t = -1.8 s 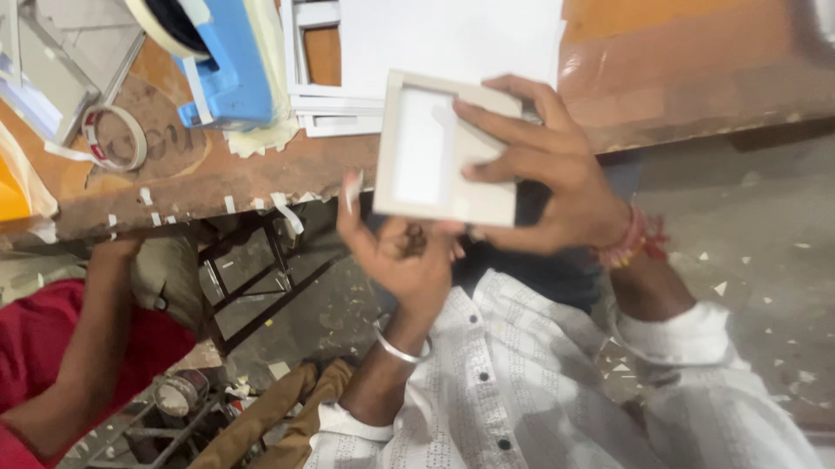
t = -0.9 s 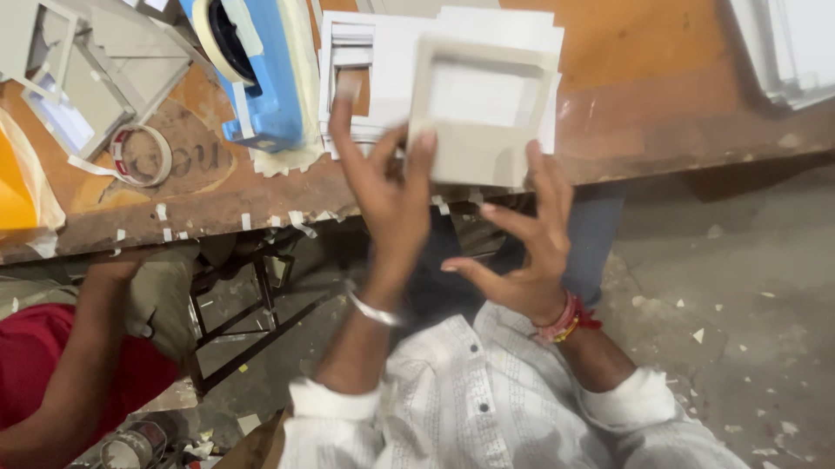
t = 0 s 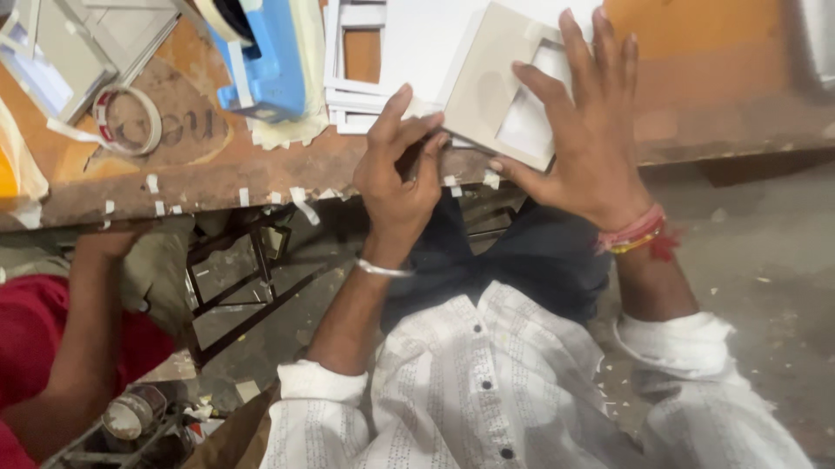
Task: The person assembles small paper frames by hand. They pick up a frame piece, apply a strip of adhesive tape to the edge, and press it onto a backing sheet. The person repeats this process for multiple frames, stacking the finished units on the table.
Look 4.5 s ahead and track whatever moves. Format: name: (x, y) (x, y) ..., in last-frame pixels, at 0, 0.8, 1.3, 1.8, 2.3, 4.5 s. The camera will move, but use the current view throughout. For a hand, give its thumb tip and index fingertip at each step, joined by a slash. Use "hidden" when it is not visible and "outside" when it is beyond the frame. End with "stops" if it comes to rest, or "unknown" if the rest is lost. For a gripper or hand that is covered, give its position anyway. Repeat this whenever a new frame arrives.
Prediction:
grey cardboard window frame: (511, 86) (511, 112) (520, 118) (523, 239) (508, 108) hidden
short strip of masking tape: (454, 158) (477, 178) (478, 171) (533, 279) hidden hidden
left hand: (442, 133)/(406, 88) (476, 180)/(481, 188) (480, 179)/(484, 192) (527, 257)/(492, 227) (409, 172)/(405, 174) (384, 107)/(374, 107)
right hand: (497, 156)/(521, 78) (505, 175)/(495, 125) (518, 180)/(510, 134) (564, 298)/(525, 238) (499, 207)/(513, 152) (518, 7)/outside

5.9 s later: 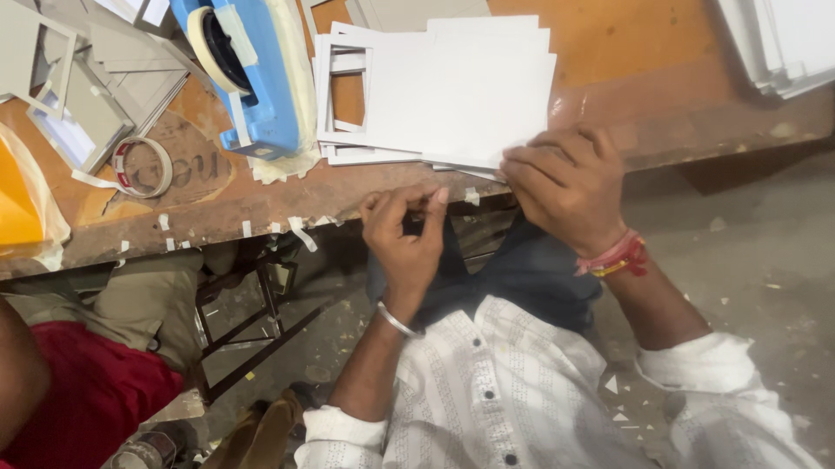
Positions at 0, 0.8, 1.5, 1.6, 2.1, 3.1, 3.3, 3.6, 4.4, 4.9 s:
grey and white cardboard window frame: (441, 94) (467, 163) (501, 120) (480, 103) (471, 60) (471, 60) (476, 59) (468, 62) (463, 53) (469, 44)
short strip of masking tape: hidden hidden hidden hidden hidden (248, 98) (229, 90) (198, 78) (385, 112) (385, 101)
left hand: (443, 194)/(428, 185) (463, 213)/(420, 173) (467, 209)/(475, 203) (453, 193)/(463, 187) (454, 158)/(456, 149) (258, 124)/(261, 128) (274, 164)/(266, 169) (246, 119)/(209, 101) (450, 164)/(390, 109) (458, 158)/(395, 99)
right hand: (503, 174)/(511, 170) (501, 210)/(515, 177) (514, 164)/(576, 70) (501, 161)/(566, 58) (460, 159)/(452, 98) (465, 155)/(462, 106) (465, 156)/(466, 107) (463, 158)/(464, 110) (446, 157)/(450, 105) (451, 153)/(451, 105)

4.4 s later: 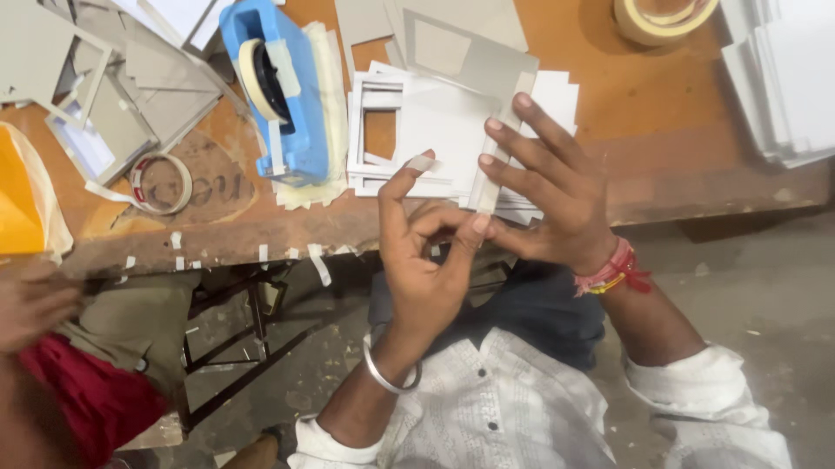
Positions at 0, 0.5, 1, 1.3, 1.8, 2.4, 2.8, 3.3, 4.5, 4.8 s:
grey and white cardboard window frame: (496, 111) (505, 101) (502, 104) (510, 96) (536, 136) (504, 118) (510, 138) stops
short strip of masking tape: (419, 163) (420, 153) (431, 154) (411, 147) (375, 197) (398, 191) (409, 197) (417, 207) (486, 221) hidden
left hand: (479, 218)/(424, 160) (490, 213)/(429, 150) (484, 203)/(428, 140) (486, 210)/(417, 141) (414, 219)/(383, 192) (477, 226)/(399, 173) (478, 224)/(402, 172) (483, 226)/(420, 174) (484, 224)/(452, 176) (484, 222)/(446, 176)
right hand: (472, 207)/(483, 161) (479, 205)/(485, 162) (488, 218)/(490, 163) (480, 206)/(490, 158) (520, 219)/(556, 179) (483, 223)/(494, 217) (484, 215)/(495, 213) (487, 219)/(501, 209) (481, 219)/(494, 206) (483, 216)/(483, 205)

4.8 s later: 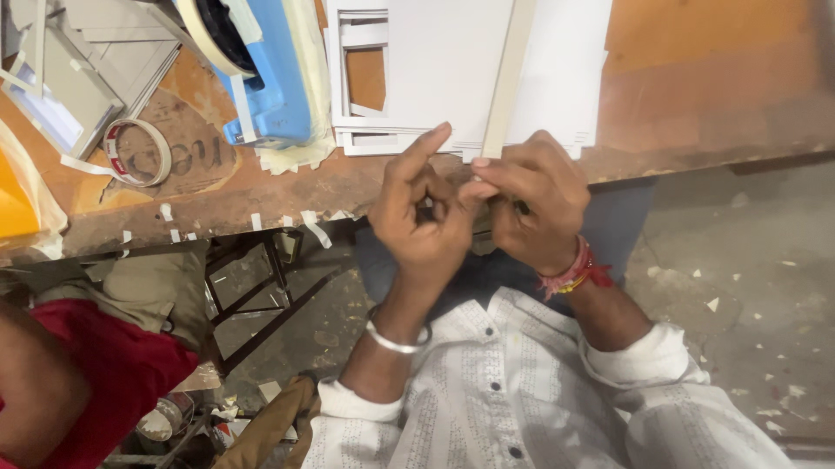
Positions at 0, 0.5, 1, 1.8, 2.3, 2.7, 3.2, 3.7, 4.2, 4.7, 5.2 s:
grey and white cardboard window frame: (509, 72) (488, 64) (452, 124) (497, 98) stops
short strip of masking tape: hidden hidden hidden hidden hidden hidden hidden hidden (238, 102) (184, 139) (219, 188)
short strip of masking tape: hidden hidden hidden hidden hidden hidden hidden hidden hidden (237, 114) (280, 185)
left hand: (483, 179)/(435, 125) (465, 151)/(437, 107) (431, 202)/(400, 169) (471, 142)/(423, 91) (461, 177)/(448, 140) (450, 174)/(445, 157) (447, 178)/(445, 163) (440, 180)/(437, 165) (216, 112)/(224, 104) (215, 148)/(198, 142) (290, 188)/(224, 183)
right hand: (483, 169)/(480, 160) (479, 172)/(486, 129) (527, 186)/(586, 117) (497, 171)/(501, 154) (499, 175)/(497, 152) (494, 177)/(493, 152) (495, 178)/(489, 157) (493, 174)/(491, 155) stops

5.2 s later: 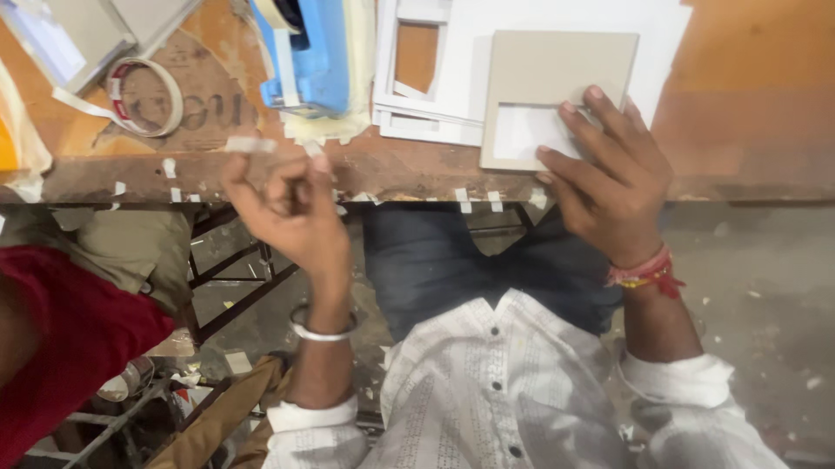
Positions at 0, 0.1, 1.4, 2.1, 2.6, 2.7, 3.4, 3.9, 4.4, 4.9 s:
grey and white cardboard window frame: (558, 102) (558, 103) (567, 109) (547, 172) (528, 235) (542, 235) (543, 252) (578, 143) (547, 127) (539, 122)
short strip of masking tape: (250, 145) (291, 153) (476, 125) (442, 229) (415, 254) (415, 289) (448, 335) (386, 191) (519, 138) (499, 120)
short strip of masking tape: (314, 151) (355, 160) (506, 178) (504, 244) hidden hidden hidden hidden hidden hidden
left hand: (326, 156)/(257, 140) (361, 169)/(297, 151) (516, 181)/(474, 125) (510, 241)/(445, 219) (479, 242)/(418, 253) (486, 276)/(415, 285) (526, 270)/(459, 311) (460, 215)/(393, 197) (522, 187)/(532, 136) (527, 189)/(505, 121)
right hand: (543, 170)/(544, 155) (542, 170)/(544, 154) (557, 175)/(553, 155) (546, 220)/(550, 205) (546, 276)/(564, 241) (544, 272)/(562, 237) (545, 279)/(561, 247) (554, 232)/(563, 222) (558, 189)/(555, 169) (560, 184)/(558, 169)

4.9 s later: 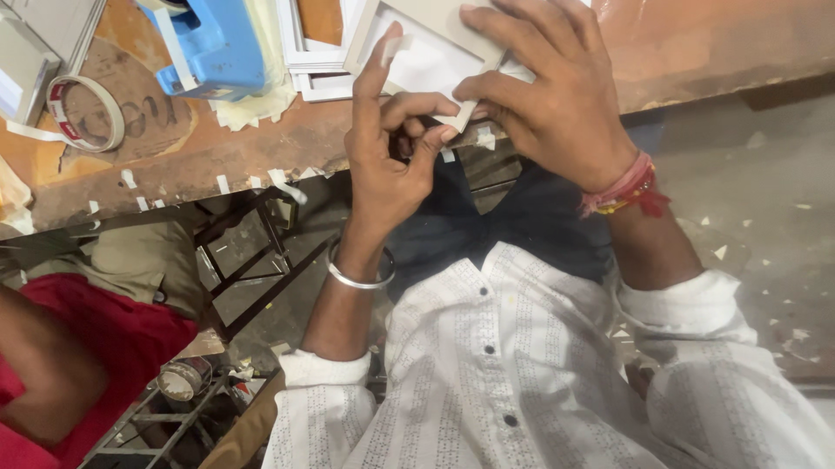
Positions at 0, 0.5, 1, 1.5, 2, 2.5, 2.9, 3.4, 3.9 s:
grey and white cardboard window frame: (437, 42) (437, 45) (438, 50) (438, 48) (440, 51) (440, 55) (441, 52) (445, 99) (441, 121)
short strip of masking tape: (391, 50) (395, 51) (395, 55) (394, 50) (424, 125) (461, 126) hidden hidden hidden
left hand: (453, 123)/(387, 48) (457, 130)/(394, 47) (460, 131)/(397, 60) (458, 127)/(391, 60) (432, 129)/(427, 127) (460, 129)/(453, 152) (463, 121)/(448, 148) (493, 201)/(467, 175) (458, 199)/(438, 175)
right hand: (486, 109)/(474, 92) (487, 114)/(475, 96) (478, 130)/(472, 104) (480, 131)/(480, 100) (481, 131)/(483, 102) (478, 134)/(481, 103) (485, 129)/(486, 104) (498, 196)/(500, 163) (484, 227)/(493, 199)

